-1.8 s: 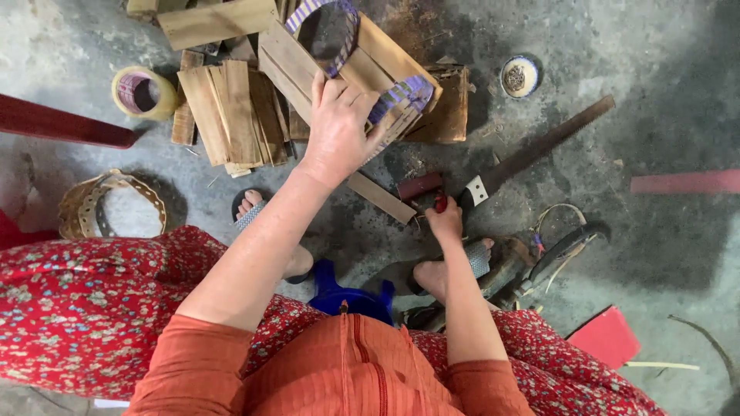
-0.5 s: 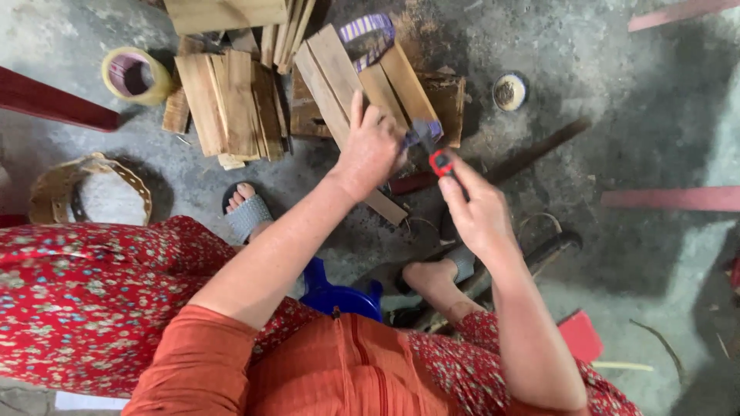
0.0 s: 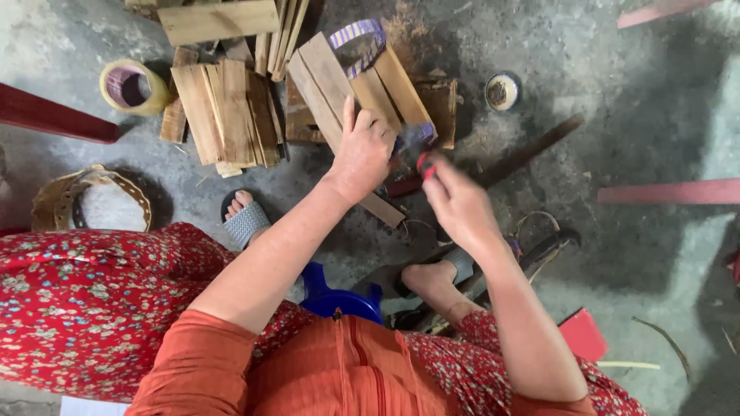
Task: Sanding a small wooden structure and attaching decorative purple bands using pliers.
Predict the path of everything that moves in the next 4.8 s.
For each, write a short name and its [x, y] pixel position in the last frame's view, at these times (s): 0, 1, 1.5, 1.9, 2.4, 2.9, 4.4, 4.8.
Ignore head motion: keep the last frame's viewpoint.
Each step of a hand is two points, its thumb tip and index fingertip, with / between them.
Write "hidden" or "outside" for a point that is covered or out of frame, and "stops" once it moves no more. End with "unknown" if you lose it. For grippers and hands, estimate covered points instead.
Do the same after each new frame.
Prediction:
wooden slat frame with purple-wrapped hoops: [358, 87] [366, 93] [376, 94] [431, 151] [440, 155] [445, 159] [372, 86] [377, 91]
red-handled pliers: [423, 162] [424, 178] [454, 170] [429, 189] [431, 188] [436, 191] [426, 176] [428, 178]
left hand: [396, 157]/[390, 138] [393, 157]/[388, 144] [389, 137]/[381, 120] [396, 124]/[397, 130] [414, 135]/[412, 140] [416, 137]/[414, 144] [392, 146]/[388, 126] [395, 158]/[390, 136]
right hand: [434, 184]/[438, 158] [420, 194]/[431, 168] [450, 192]/[457, 175] [447, 209]/[432, 212] [447, 206]/[437, 215] [451, 207]/[443, 217] [438, 192]/[428, 196] [423, 202]/[433, 181]

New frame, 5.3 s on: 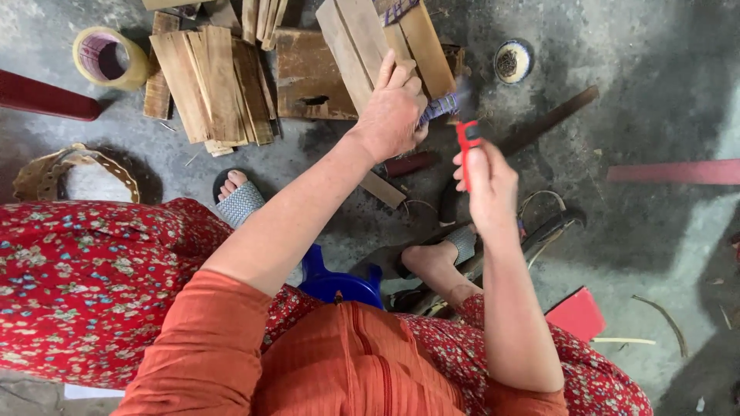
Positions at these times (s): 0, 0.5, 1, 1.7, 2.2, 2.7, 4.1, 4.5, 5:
wooden slat frame with purple-wrapped hoops: [387, 52] [384, 51] [387, 50] [466, 63] [497, 110] [507, 123] [520, 90] [519, 75] [516, 70]
red-handled pliers: [467, 132] [446, 136] [481, 125] [510, 156] [488, 175] [490, 176] [501, 181] [504, 180] [491, 172]
left hand: [427, 125]/[411, 107] [427, 122]/[410, 103] [429, 122]/[411, 105] [450, 79]/[429, 88] [463, 113]/[449, 112] [474, 132]/[458, 129] [500, 136]/[475, 130] [499, 132]/[478, 121] [495, 126]/[470, 114]
right hand: [473, 151]/[460, 145] [464, 155]/[455, 148] [480, 146]/[463, 155] [521, 183]/[500, 169] [517, 201]/[492, 207] [522, 200]/[501, 212] [523, 207]/[499, 209] [529, 205]/[502, 212] [514, 197]/[490, 209]

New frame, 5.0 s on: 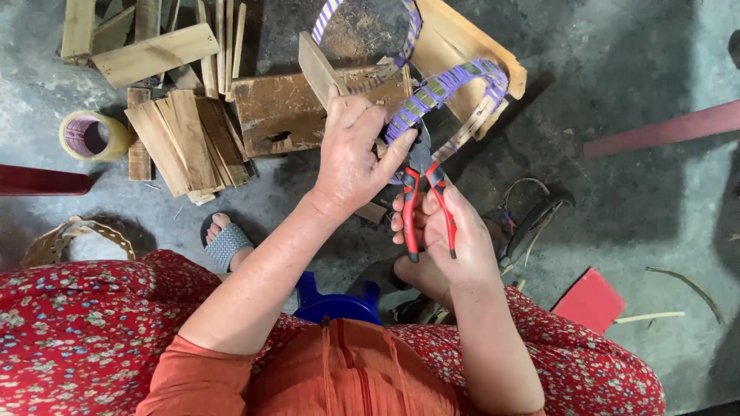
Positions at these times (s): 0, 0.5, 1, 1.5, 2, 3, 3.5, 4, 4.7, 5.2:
wooden slat frame with purple-wrapped hoops: [416, 79] [442, 107] [432, 126] [430, 123] [434, 119] [421, 101] [364, 65] [307, 40] [337, 33] [378, 61]
red-handled pliers: [422, 173] [444, 168] [460, 171] [455, 184] [458, 184] [454, 183] [493, 176] [492, 108] [440, 142] [415, 179]
left hand: [411, 132]/[389, 125] [408, 131]/[387, 137] [418, 141]/[395, 145] [416, 142]/[395, 144] [416, 141]/[394, 143] [414, 139]/[393, 137] [314, 71]/[318, 85] [232, 47]/[258, 73] [264, 41]/[292, 63] [288, 76]/[314, 94]
right hand: [448, 192]/[430, 208] [436, 192]/[448, 196] [446, 198]/[471, 197] [450, 203]/[449, 206] [457, 200]/[446, 207] [458, 196]/[451, 211] [487, 198]/[479, 205] [489, 115]/[476, 120] [441, 141]/[439, 152] [404, 190]/[412, 193]

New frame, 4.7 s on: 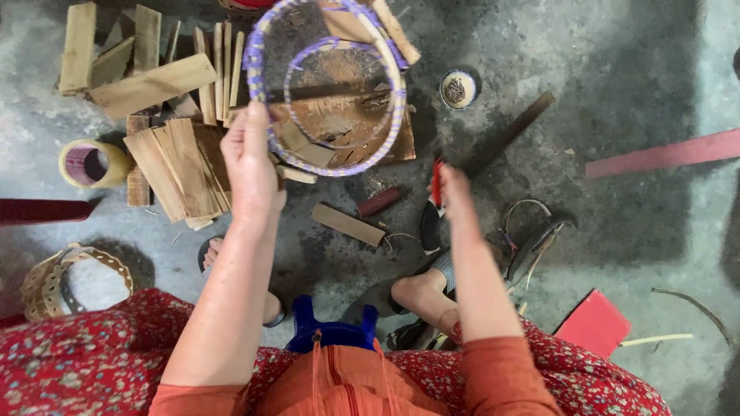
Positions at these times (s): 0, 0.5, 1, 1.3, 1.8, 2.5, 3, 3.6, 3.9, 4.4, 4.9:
wooden slat frame with purple-wrapped hoops: [330, 87] [370, 121] [391, 130] [406, 151] [438, 179] [442, 156] [384, 170] [392, 155] [412, 172] [414, 162] [422, 125]
red-handled pliers: [437, 181] [412, 210] [395, 281] stops
left hand: [257, 99]/[285, 116] [279, 138]/[306, 152] [304, 154]/[329, 173] [328, 168]/[345, 187] [370, 195]/[380, 206] [305, 153]/[341, 143] [334, 157]/[354, 170] [325, 155]/[336, 167] [356, 187]/[359, 191] [355, 196]/[356, 193] [300, 174]/[301, 125]
right hand: [440, 166]/[439, 177] [404, 214]/[412, 216] [453, 179]/[446, 177] [496, 201]/[468, 180] [521, 204]/[482, 174] [430, 228]/[428, 218] [382, 257]/[392, 251] [397, 258]/[395, 246] [415, 248]/[414, 197] [410, 237]/[410, 197] [403, 215]/[408, 221]

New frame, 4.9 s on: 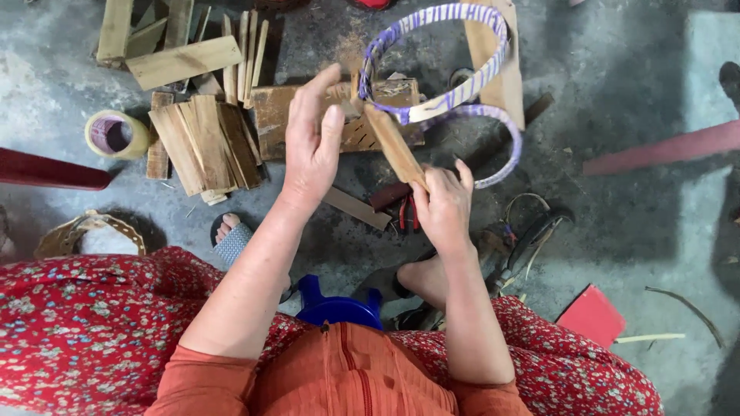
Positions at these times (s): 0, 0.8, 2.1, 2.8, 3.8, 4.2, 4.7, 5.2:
wooden slat frame with purple-wrapped hoops: [439, 92] [415, 117] [368, 103] [439, 136] [403, 111] [424, 113] [416, 125] [364, 68]
left hand: [338, 111]/[338, 72] [356, 152]/[373, 111] [334, 104]/[352, 91] [412, 179]/[424, 174] [310, 106]/[327, 132] [334, 119]/[337, 153] [335, 123]/[346, 146] [257, 93]/[264, 87]
right hand: [417, 179]/[423, 184] [428, 182]/[425, 176] [424, 180]/[429, 163] [549, 138]/[497, 143] [441, 192]/[447, 169] [464, 191]/[457, 170] [458, 164]/[461, 158] [378, 135]/[383, 118]

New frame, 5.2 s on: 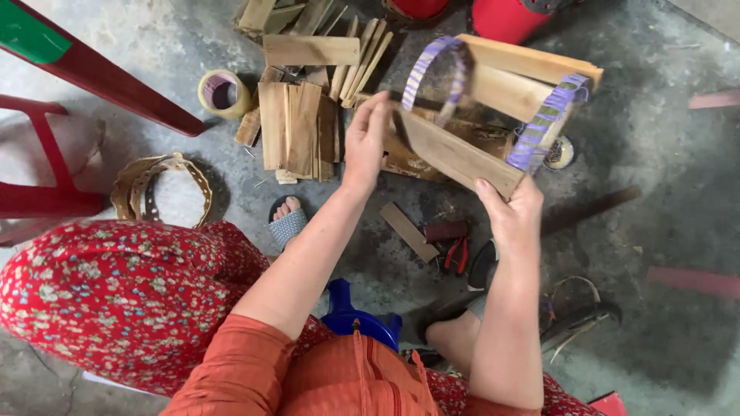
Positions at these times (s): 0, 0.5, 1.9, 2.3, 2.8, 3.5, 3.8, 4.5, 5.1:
wooden slat frame with purple-wrapped hoops: [491, 116] [491, 120] [439, 99] [418, 109] [460, 111] [504, 118] [434, 103] [293, 17] outside
left hand: [381, 106]/[387, 102] [312, 121]/[316, 116] [414, 144]/[409, 137] [407, 148]/[403, 138] [408, 159]/[416, 135] [442, 170]/[445, 157] [398, 135]/[406, 117] [237, 43]/[230, 5] outside
right hand: [481, 182]/[491, 167] [510, 152]/[524, 130] [403, 183]/[413, 165] [460, 163]/[470, 150] [471, 165]/[474, 150] [477, 162]/[491, 140] [422, 206]/[432, 186] [337, 196]/[342, 171] [300, 180]/[301, 136]

